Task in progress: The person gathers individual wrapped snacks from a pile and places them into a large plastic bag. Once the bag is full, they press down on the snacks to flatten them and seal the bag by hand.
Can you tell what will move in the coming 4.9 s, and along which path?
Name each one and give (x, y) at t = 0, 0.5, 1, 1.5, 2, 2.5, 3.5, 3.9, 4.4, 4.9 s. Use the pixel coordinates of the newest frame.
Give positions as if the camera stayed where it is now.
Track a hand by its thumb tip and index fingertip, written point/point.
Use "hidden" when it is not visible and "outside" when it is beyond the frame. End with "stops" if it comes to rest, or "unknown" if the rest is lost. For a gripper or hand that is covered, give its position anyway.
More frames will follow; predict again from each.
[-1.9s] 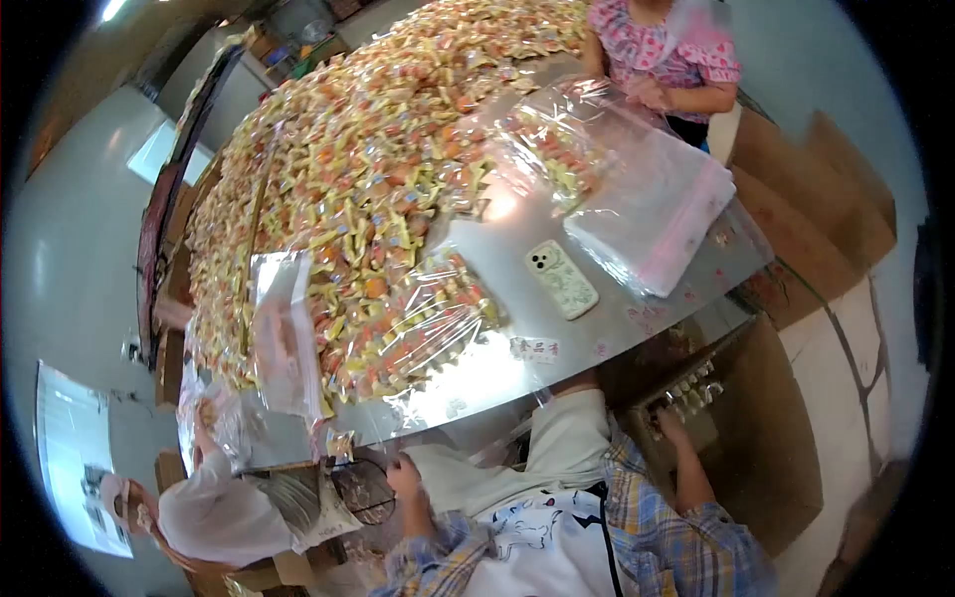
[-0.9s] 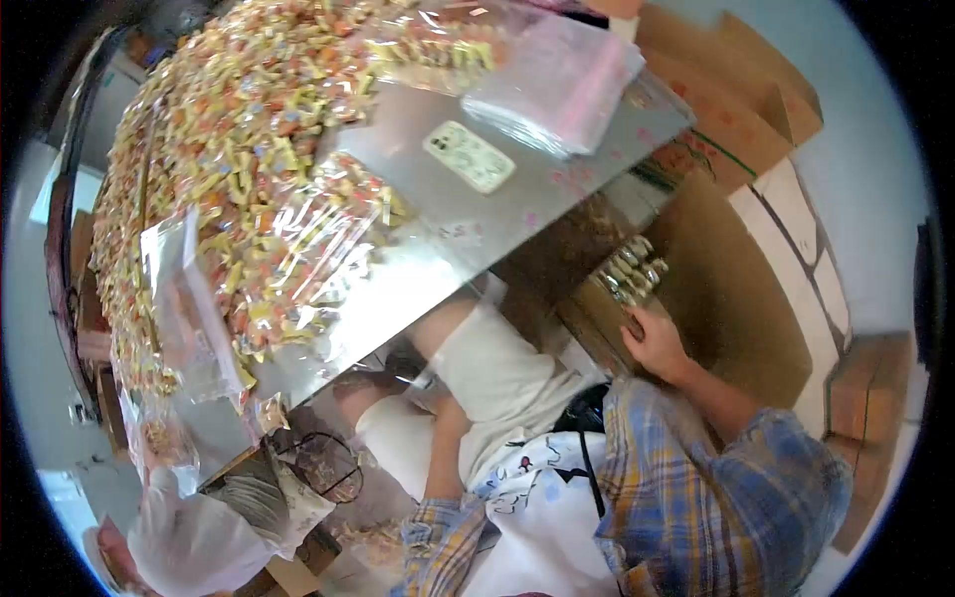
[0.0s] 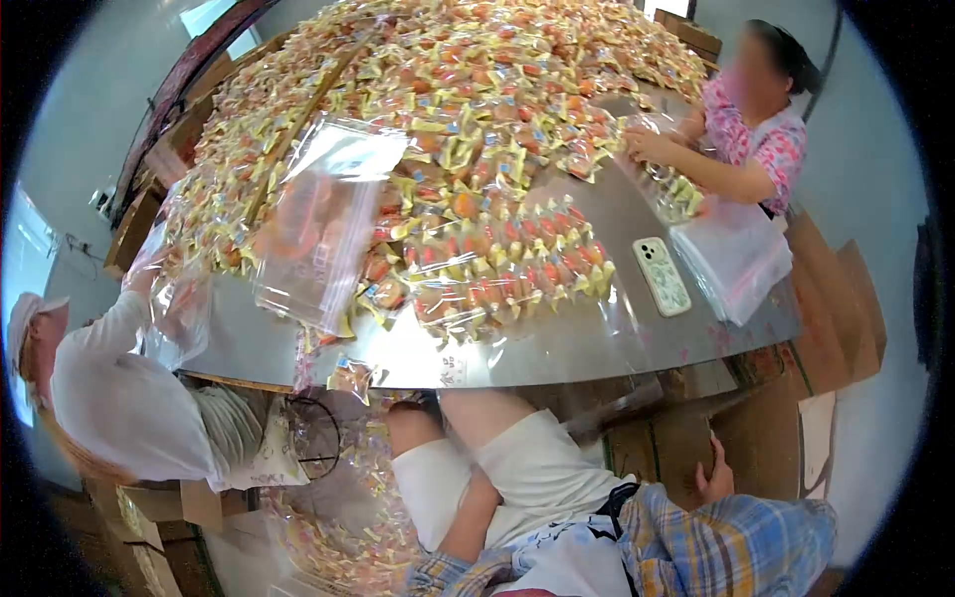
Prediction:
handful of yellow-edged wrapped snacks: hidden hidden hidden (393, 278) (387, 253) (384, 242) (389, 237) (390, 254) (392, 237) (398, 240)
left hand: (521, 458)/(519, 443) (518, 462)/(516, 449) (400, 426)/(372, 409) (407, 309)/(383, 277) (401, 276)/(372, 255) (404, 252)/(365, 215) (409, 248)/(376, 217) (406, 261)/(380, 236) (407, 219)/(382, 227) (415, 215)/(399, 232)
right hand: (700, 465)/(715, 433) (695, 469)/(709, 437) (689, 463)/(702, 435) (688, 463)/(699, 432) (692, 447)/(705, 415) (693, 445)/(711, 415) (691, 451)/(708, 420) (684, 450)/(704, 419) (698, 461)/(713, 439) (701, 454)/(714, 429)

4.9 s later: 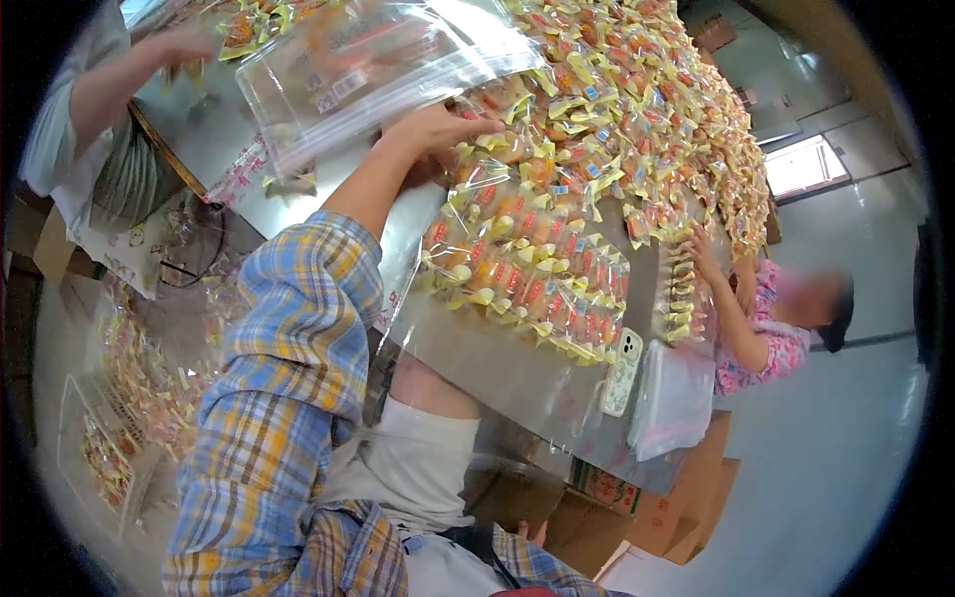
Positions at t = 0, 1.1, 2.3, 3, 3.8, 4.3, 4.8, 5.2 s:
large clear plastic bag with rows of snacks: (518, 287) (518, 287) (540, 322) (546, 276) (520, 276) (528, 330) stops
handful of yellow-edged wrapped snacks: (452, 137) (445, 147) (417, 227) (348, 256) (431, 435) (473, 492) (395, 523) (354, 527)
left hand: (499, 134)/(455, 129) (459, 171)/(425, 165) (428, 261)/(411, 185) (374, 264)/(334, 212) (434, 489)/(462, 430) (484, 539)/(506, 488) (409, 554)/(417, 520) (362, 551)/(375, 501)
right hand: (524, 520)/(546, 508) (517, 521)/(542, 509) (517, 363)/(526, 313) (499, 262)/(516, 219) (524, 433)/(504, 315) (504, 519)/(505, 441) (413, 549)/(393, 487) (372, 546)/(357, 498)

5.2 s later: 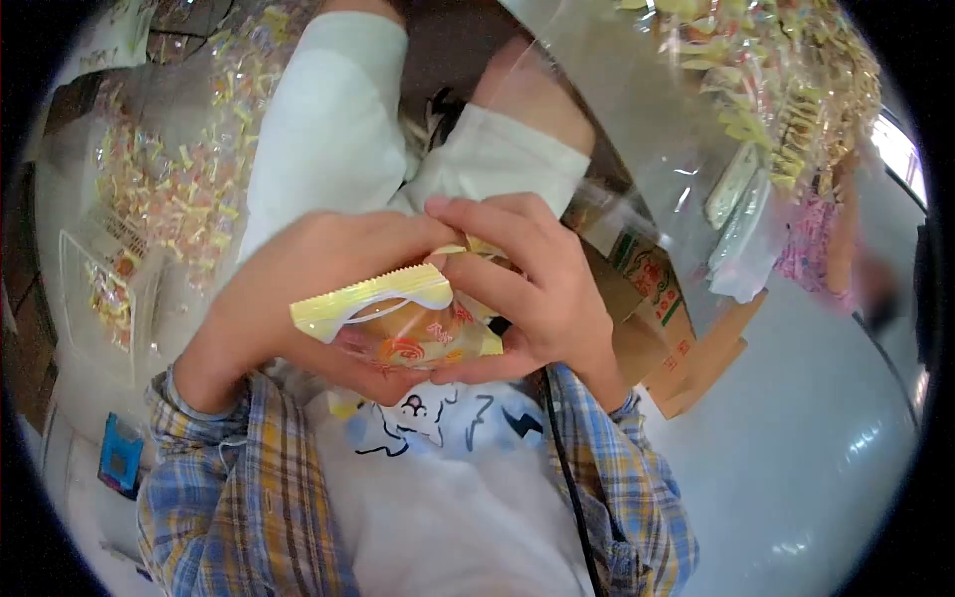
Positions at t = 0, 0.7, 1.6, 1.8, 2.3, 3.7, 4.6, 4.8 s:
handful of yellow-edged wrapped snacks: (406, 321) (422, 287) (380, 273) (393, 294) (479, 355) (491, 318) (482, 258) (511, 282)
left hand: (410, 366)/(451, 265) (402, 326)/(410, 218) (299, 338)/(270, 263) (313, 356)/(304, 288) (445, 362)/(452, 303) (430, 361)/(444, 273) (480, 329)/(405, 197) (502, 350)/(429, 224)
right hand: (431, 357)/(422, 257) (431, 310)/(411, 261) (432, 306)/(420, 237) (457, 337)/(440, 258) (511, 407)/(482, 340) (530, 337)/(527, 232) (475, 288)/(570, 222) (489, 311)/(604, 258)

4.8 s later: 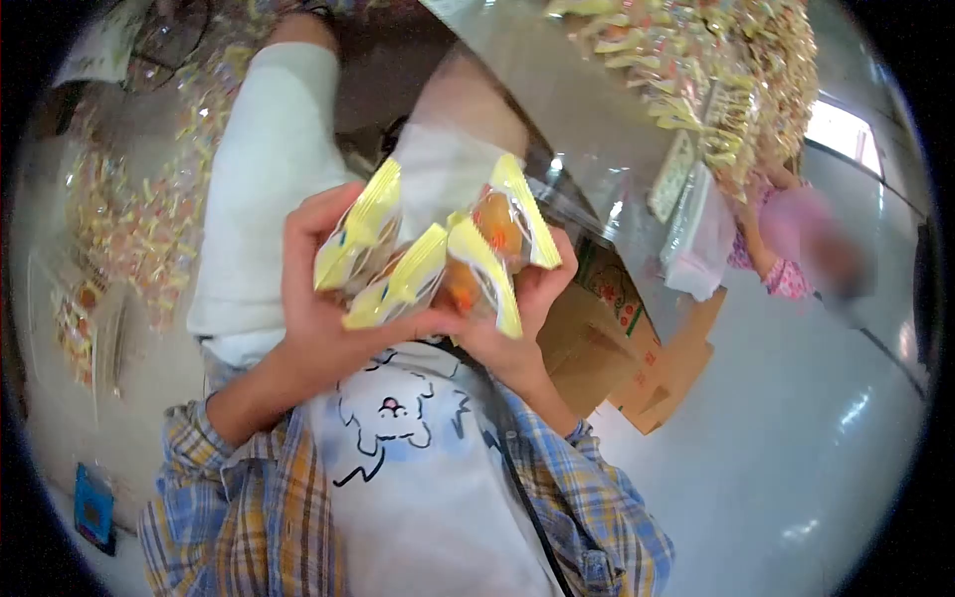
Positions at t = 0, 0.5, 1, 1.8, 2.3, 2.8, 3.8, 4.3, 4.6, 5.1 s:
large clear plastic bag with rows of snacks: (627, 63) (627, 63) (627, 63) (641, 6) (629, 7) (621, 3) (617, 10) (618, 6) stops
handful of yellow-edged wrapped snacks: (440, 251) (591, 216) (578, 164) (572, 144) (587, 89) (579, 84) (575, 68) (573, 61) (566, 45) (566, 55)
left hand: (439, 327)/(355, 191) (576, 231)/(554, 128) (556, 132)/(531, 56) (581, 110)/(574, 79) (591, 59)/(576, 39) (529, 62)/(575, 20) (529, 104)/(530, 74) (553, 58)/(561, 32) (553, 83)/(593, 49) (583, 98)/(619, 41)
right hand: (424, 292)/(535, 221) (603, 288)/(626, 194) (573, 240)/(628, 157) (559, 194)/(612, 133) (587, 92)/(645, 71) (570, 108)/(633, 78) (593, 77)/(606, 65) (580, 91)/(634, 68) (561, 88)/(620, 46) (576, 119)/(638, 69)

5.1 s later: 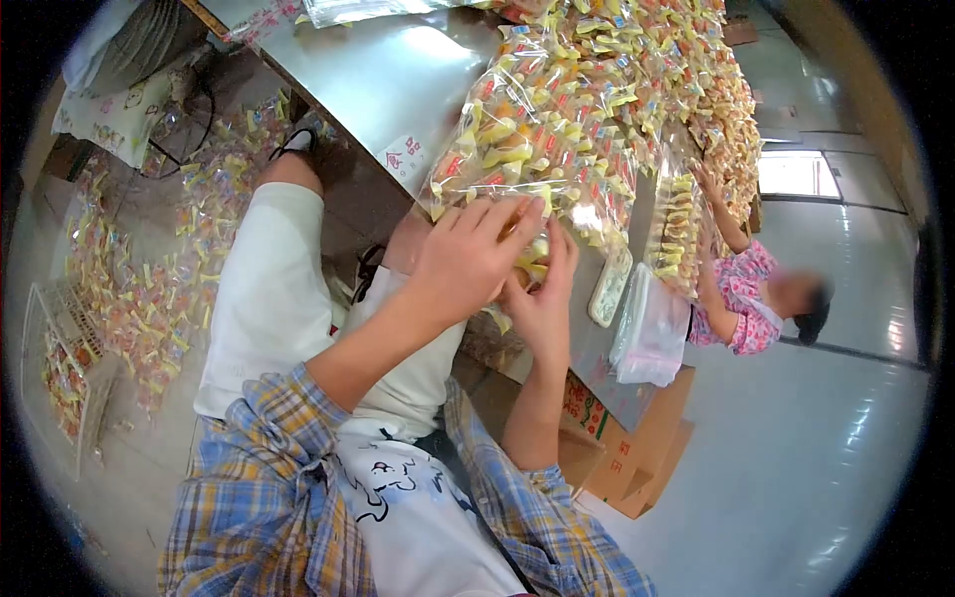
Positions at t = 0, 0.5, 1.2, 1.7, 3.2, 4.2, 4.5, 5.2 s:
large clear plastic bag with rows of snacks: (537, 157) (538, 155) (539, 151) (537, 151) (534, 155) (543, 172) (544, 173) (565, 174)
handful of yellow-edged wrapped snacks: (498, 216) (500, 219) (495, 212) (490, 211) (491, 210) (488, 199) (488, 196) (519, 196)
left hand: (510, 253)/(533, 205) (512, 239)/(526, 204) (497, 236)/(524, 208) (512, 236)/(530, 208) (512, 241)/(533, 202) (429, 198)/(427, 148) (424, 183)/(417, 146) (509, 250)/(543, 231)
right hand: (510, 265)/(558, 215) (517, 263)/(557, 231) (516, 249)/(548, 210) (514, 251)/(537, 214) (523, 258)/(566, 220) (511, 253)/(552, 222) (516, 256)/(564, 228) (530, 263)/(557, 246)

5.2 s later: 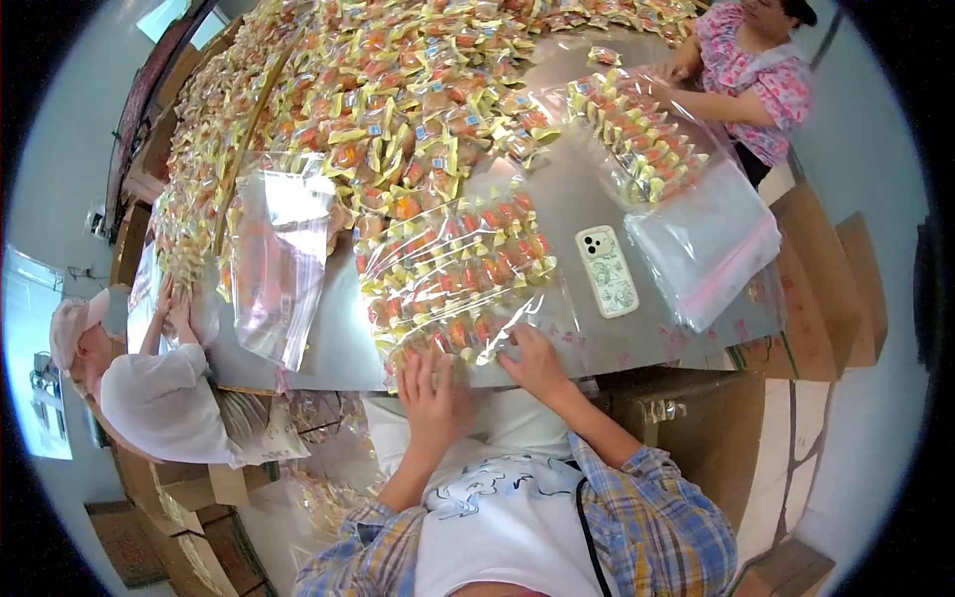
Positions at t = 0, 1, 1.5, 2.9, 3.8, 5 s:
left hand: (456, 386)/(454, 365) (439, 375)/(441, 352) (439, 446)/(437, 434) (417, 458)/(424, 464) (341, 325)/(338, 334) (342, 309)/(339, 321)
right hand: (501, 356)/(507, 327) (500, 356)/(512, 337) (520, 390)/(521, 376) (634, 418)/(648, 398) (574, 292)/(584, 269) (407, 208)/(419, 144)

